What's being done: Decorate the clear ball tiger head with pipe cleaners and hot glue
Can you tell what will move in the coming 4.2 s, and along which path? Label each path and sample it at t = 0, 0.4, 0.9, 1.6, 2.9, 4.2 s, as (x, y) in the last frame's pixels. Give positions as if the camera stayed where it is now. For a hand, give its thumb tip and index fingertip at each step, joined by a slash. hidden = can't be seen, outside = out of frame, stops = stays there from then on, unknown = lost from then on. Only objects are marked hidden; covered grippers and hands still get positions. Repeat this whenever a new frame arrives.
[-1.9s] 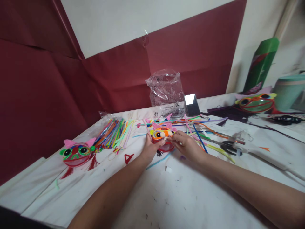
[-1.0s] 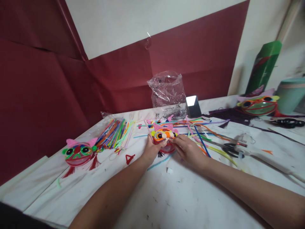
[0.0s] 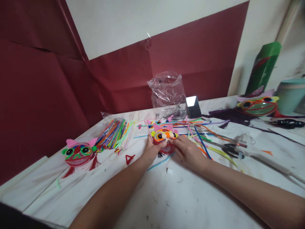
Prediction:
left hand: (167, 142)/(158, 134) (167, 142)/(158, 134) (167, 141)/(158, 134) (167, 142)/(158, 134) (169, 147)/(159, 132) (170, 149)/(161, 133)
right hand: (174, 146)/(169, 144) (174, 146)/(169, 144) (174, 145)/(169, 144) (176, 145)/(170, 144) (173, 145)/(173, 134) (173, 143)/(177, 139)

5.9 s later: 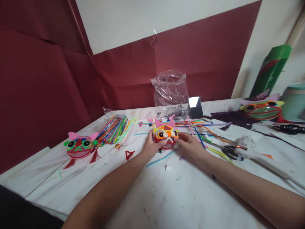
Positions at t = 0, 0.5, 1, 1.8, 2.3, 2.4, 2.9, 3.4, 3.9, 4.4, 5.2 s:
right hand: (174, 138)/(174, 136) (176, 138)/(174, 135) (184, 134)/(182, 135) (172, 140)/(172, 134) (170, 143)/(171, 138) (171, 141)/(171, 139) (172, 142)/(171, 140) (173, 142)/(171, 139) (173, 142)/(172, 139) (173, 142)/(172, 136) (174, 140)/(172, 135)

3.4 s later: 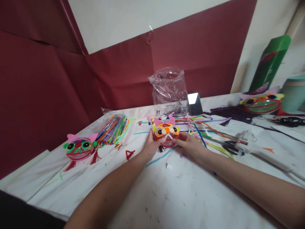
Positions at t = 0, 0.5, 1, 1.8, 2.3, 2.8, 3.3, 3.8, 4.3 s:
left hand: (167, 138)/(160, 130) (167, 138)/(160, 131) (168, 138)/(160, 131) (169, 140)/(160, 131) (168, 139)/(160, 131) (167, 138)/(160, 130) (166, 142)/(165, 130) (154, 130)/(154, 135) (156, 132)/(152, 126)
right hand: (173, 140)/(171, 137) (172, 140)/(172, 137) (173, 139)/(172, 133) (174, 138)/(172, 133) (173, 139)/(171, 134) (172, 141)/(170, 133) (172, 138)/(173, 133) (174, 134)/(176, 133) (173, 140)/(175, 128)

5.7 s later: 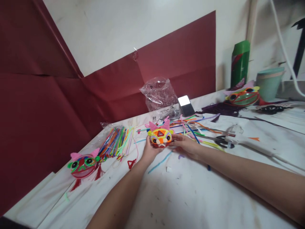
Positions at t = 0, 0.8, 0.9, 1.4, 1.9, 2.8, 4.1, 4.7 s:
clear ball tiger head with orange and yellow face and pink ears: (160, 136) (163, 146) (163, 146) (162, 144) (162, 145) (162, 139) (164, 139) (159, 136)
left hand: (166, 148)/(154, 135) (152, 139)/(154, 136) (154, 138)/(154, 136) (157, 145)/(156, 136) (156, 137)/(157, 137) (160, 139)/(156, 138) (165, 143)/(158, 138) (161, 142)/(153, 134)
right hand: (170, 145)/(167, 138) (171, 142)/(173, 139) (172, 143)/(171, 137) (170, 138)/(172, 140) (169, 137)/(170, 140) (168, 145)/(168, 129) (168, 142)/(170, 132) (171, 136)/(171, 131)

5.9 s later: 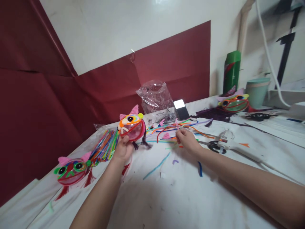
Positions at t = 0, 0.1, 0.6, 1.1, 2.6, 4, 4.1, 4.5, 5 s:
clear ball tiger head with orange and yellow face and pink ears: (132, 127) (132, 126) (146, 125) (156, 135) (156, 136) stops
left hand: (131, 134)/(129, 126) (129, 135)/(129, 126) (141, 131)/(142, 124) (158, 147)/(149, 131) (160, 147)/(151, 136) (160, 149)/(150, 136) stops
right hand: (176, 135)/(177, 138) (175, 134)/(175, 135) (161, 132)/(156, 125) (160, 142)/(159, 131) (161, 145)/(160, 133) stops

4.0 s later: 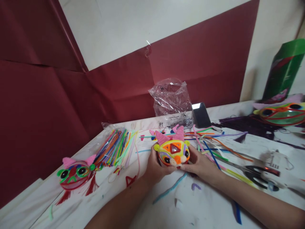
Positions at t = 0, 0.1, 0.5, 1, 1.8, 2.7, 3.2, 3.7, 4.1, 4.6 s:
left hand: (177, 168)/(164, 147) (176, 168)/(164, 148) (176, 169)/(163, 148) (176, 168)/(164, 148) (177, 166)/(165, 148) (178, 163)/(167, 148) (178, 162)/(167, 148) (175, 159)/(167, 147) stops
right hand: (180, 167)/(176, 147) (179, 167)/(176, 147) (179, 167)/(176, 148) (179, 166)/(176, 149) (179, 164)/(176, 148) (178, 161)/(177, 148) (178, 159)/(177, 150) unknown

